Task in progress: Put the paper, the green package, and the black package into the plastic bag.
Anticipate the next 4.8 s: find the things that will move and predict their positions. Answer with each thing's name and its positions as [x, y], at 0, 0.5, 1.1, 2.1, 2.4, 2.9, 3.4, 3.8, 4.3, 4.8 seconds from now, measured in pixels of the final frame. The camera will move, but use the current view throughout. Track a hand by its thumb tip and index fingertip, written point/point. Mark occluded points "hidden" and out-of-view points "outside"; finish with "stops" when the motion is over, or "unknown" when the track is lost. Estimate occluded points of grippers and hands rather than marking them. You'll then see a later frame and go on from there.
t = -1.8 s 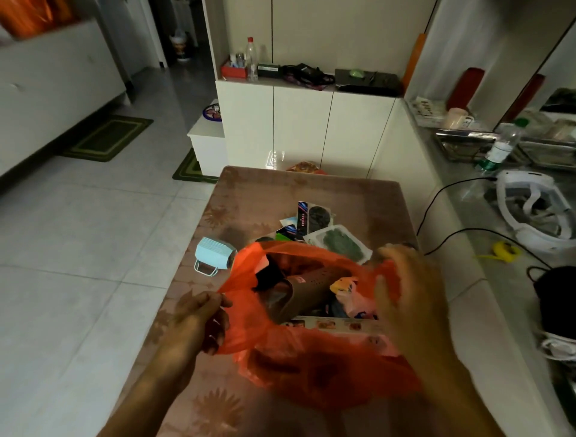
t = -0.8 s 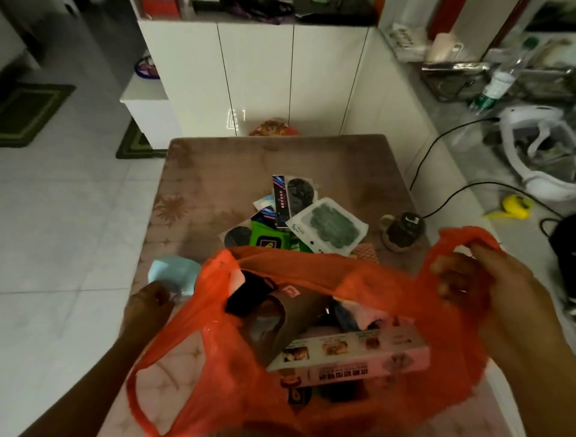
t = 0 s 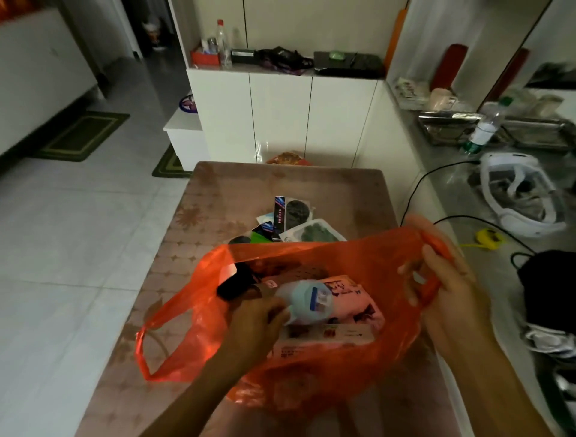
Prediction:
orange plastic bag: [301, 324] [299, 340] [286, 332] [305, 334] [316, 331] [283, 331] [284, 299] [277, 316] [274, 323] [271, 331]
light blue mug: [304, 302] [302, 312] [282, 294] stops
white packet with green cap: [314, 233] [314, 233] [314, 233] [345, 220] [288, 304] [295, 276] [264, 257] stops
green wet wipes pack: [261, 237] [261, 237] [261, 237] [261, 237] [261, 237] [261, 237] [257, 252] [264, 215] [321, 271] [251, 325]
left hand: [286, 311]/[290, 317] [286, 279]/[280, 281] [245, 280]/[256, 267] [239, 259]/[254, 240] [233, 252]/[259, 232] [249, 281]/[271, 261] [236, 282]/[257, 267] [241, 268]/[258, 247] unknown
right hand: [423, 250]/[411, 221] [415, 282]/[420, 246] [290, 250]/[291, 258] [359, 246]/[366, 224] [315, 316]/[314, 292] [302, 282]/[306, 269] [261, 259]/[271, 252] [274, 213]/[276, 216] [342, 256]/[343, 261] [270, 305]/[277, 312]

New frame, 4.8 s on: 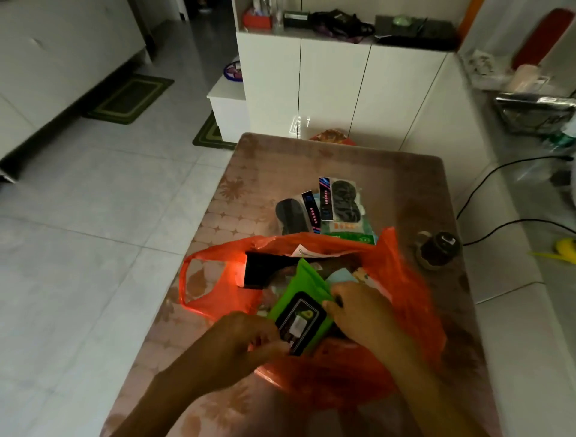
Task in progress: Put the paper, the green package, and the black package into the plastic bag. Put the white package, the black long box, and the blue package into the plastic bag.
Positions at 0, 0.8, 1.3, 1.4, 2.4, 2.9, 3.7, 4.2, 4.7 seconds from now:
orange plastic bag: [328, 324] [338, 309] [330, 274] [328, 269] [342, 325] [342, 317] [336, 289] [350, 297] [342, 276]
green wet wipes pack: [301, 312] [305, 324] stops
packaged black eye mask: [340, 200] [340, 200] [340, 200] [339, 197] [335, 235] [293, 295] stops
white and green package: [347, 230] [347, 230] [347, 230] [347, 230] [347, 230] [347, 230] [382, 201] [343, 293] [340, 283]
left hand: [286, 345]/[280, 345] [282, 247]/[296, 248] [262, 213]/[278, 219] [256, 215]/[274, 223] [245, 212]/[260, 202] [314, 257]/[319, 251] [256, 206]/[272, 195] [305, 254]/[320, 253] [277, 215]/[290, 211]
right hand: [323, 294]/[329, 303] [316, 333]/[313, 303] [327, 232]/[340, 201] [327, 242]/[339, 208] [368, 243]/[373, 228] [350, 220]/[350, 213] [390, 218]/[385, 210] [355, 324]/[334, 284] [349, 232]/[338, 227]

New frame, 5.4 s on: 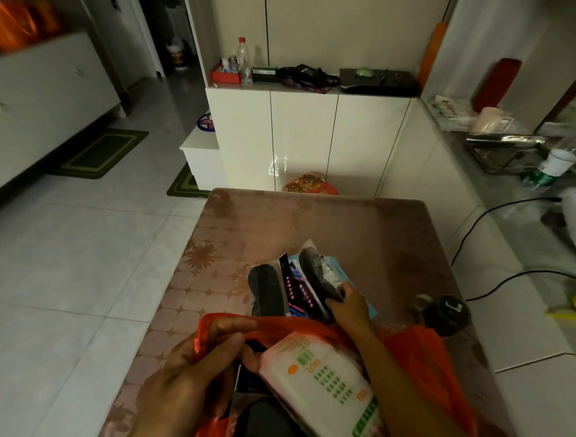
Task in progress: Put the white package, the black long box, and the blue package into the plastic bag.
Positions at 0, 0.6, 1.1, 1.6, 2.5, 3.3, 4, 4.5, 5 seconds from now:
orange plastic bag: [337, 383] outside outside outside outside [320, 428] outside outside outside
white and green package: [324, 383] [324, 383] [324, 383] [324, 383] [324, 383] [306, 405] [321, 401] stops
packaged black eye mask: [315, 281] [356, 396] outside outside hidden hidden hidden hidden hidden
tan sponge pad: hidden hidden hidden hidden hidden [359, 332] [297, 422] outside outside
pink sponge pad: hidden hidden hidden hidden hidden hidden hidden [412, 361] [403, 338]
left hand: [251, 347]/[258, 330] [198, 381]/[216, 354] [215, 403]/[232, 424] outside [211, 414]/[187, 371] [264, 400]/[304, 383] [240, 416]/[307, 375] outside [280, 425]/[308, 378]
right hand: [327, 300]/[333, 297] outside/[368, 409] [448, 405]/[458, 374] outside [303, 401]/[293, 385] [355, 325]/[366, 329] outside unknown

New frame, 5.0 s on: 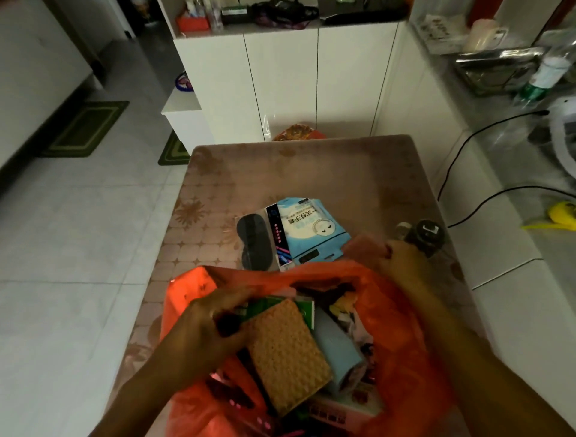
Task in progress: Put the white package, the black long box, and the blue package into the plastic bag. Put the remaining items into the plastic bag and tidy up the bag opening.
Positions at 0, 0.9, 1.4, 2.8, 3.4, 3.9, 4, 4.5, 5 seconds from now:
orange plastic bag: [306, 356] [292, 327] [268, 311] [320, 341] [302, 319] [312, 331] [325, 335] [309, 350] [309, 334]
pink sponge pad: [365, 250] [336, 297] stops
blue disposable gloves package: [311, 232] [311, 232] [310, 225] [316, 342] [310, 345] stops
white packet with pink cap: hidden hidden hidden [302, 239] [321, 250] [343, 194] [358, 168] [294, 330] [281, 328]
left hand: [254, 330]/[271, 287] [242, 299]/[262, 287] [246, 302]/[262, 291] [247, 333]/[263, 298] [259, 326]/[263, 279] [236, 329]/[244, 282] [235, 309]/[236, 264] [209, 290]/[236, 256] [233, 280]/[246, 280]
right hand: [369, 246]/[377, 250] [340, 220]/[335, 219] [333, 230]/[336, 228] [267, 347]/[258, 311] [342, 258]/[347, 261] [367, 200]/[369, 190] [386, 179]/[394, 158] [327, 325]/[342, 297] [293, 358]/[281, 328]

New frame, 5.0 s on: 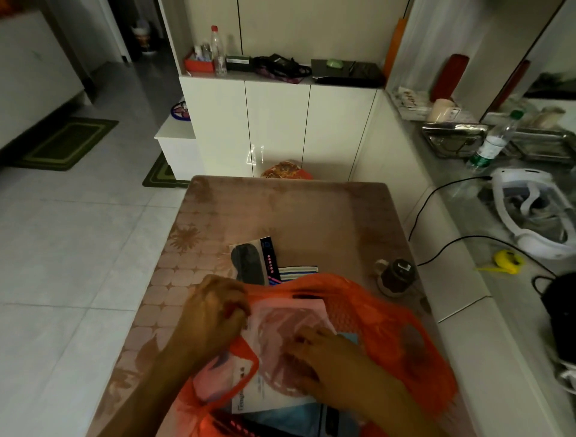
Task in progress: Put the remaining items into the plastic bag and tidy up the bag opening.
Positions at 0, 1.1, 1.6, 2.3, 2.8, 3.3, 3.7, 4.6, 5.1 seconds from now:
orange plastic bag: [311, 356] [298, 349] [315, 379] [315, 390] [286, 349] [277, 336] [280, 353] [298, 380] [295, 342]
white packet with pink cap: [284, 351] [310, 342] stops
blue and white striped sponge: [298, 273] [321, 239] [282, 355] [307, 402] [280, 373] [277, 353] [215, 417] stops
packaged black eye mask: [255, 262] [255, 262] [255, 262] [255, 262] [255, 262] [250, 269] [293, 238] [275, 343] [286, 342]
small dark bottle with loop lid: [396, 277] [396, 277] [396, 277] [396, 277] [396, 277] [396, 277] [396, 277] [396, 277] [391, 287]
left hand: [245, 306]/[255, 307] [264, 328]/[266, 301] [253, 314]/[271, 301] [313, 388]/[302, 341] [287, 363]/[285, 309] [279, 359]/[269, 336] [266, 330]/[272, 317] [236, 325]/[251, 317] unknown
right hand: [295, 378]/[282, 352] [328, 253]/[331, 242] [304, 350]/[308, 330] [454, 332]/[445, 331] [277, 270]/[274, 265] [264, 284]/[266, 282] [325, 268]/[321, 258] [260, 389]/[251, 357] unknown

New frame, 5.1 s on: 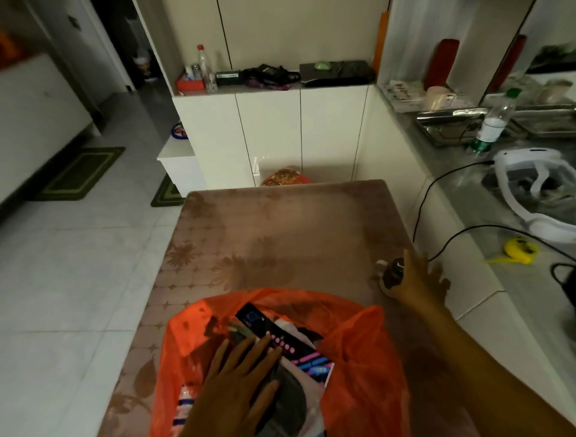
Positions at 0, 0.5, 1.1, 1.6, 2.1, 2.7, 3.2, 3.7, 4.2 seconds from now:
orange plastic bag: [284, 365] [284, 365] [266, 410] outside outside outside outside [250, 405] [235, 395]
packaged black eye mask: [269, 358] [283, 356] [249, 413] [213, 413] stops
small dark bottle with loop lid: [391, 287] [385, 301] [355, 379] [171, 404] outside outside stops

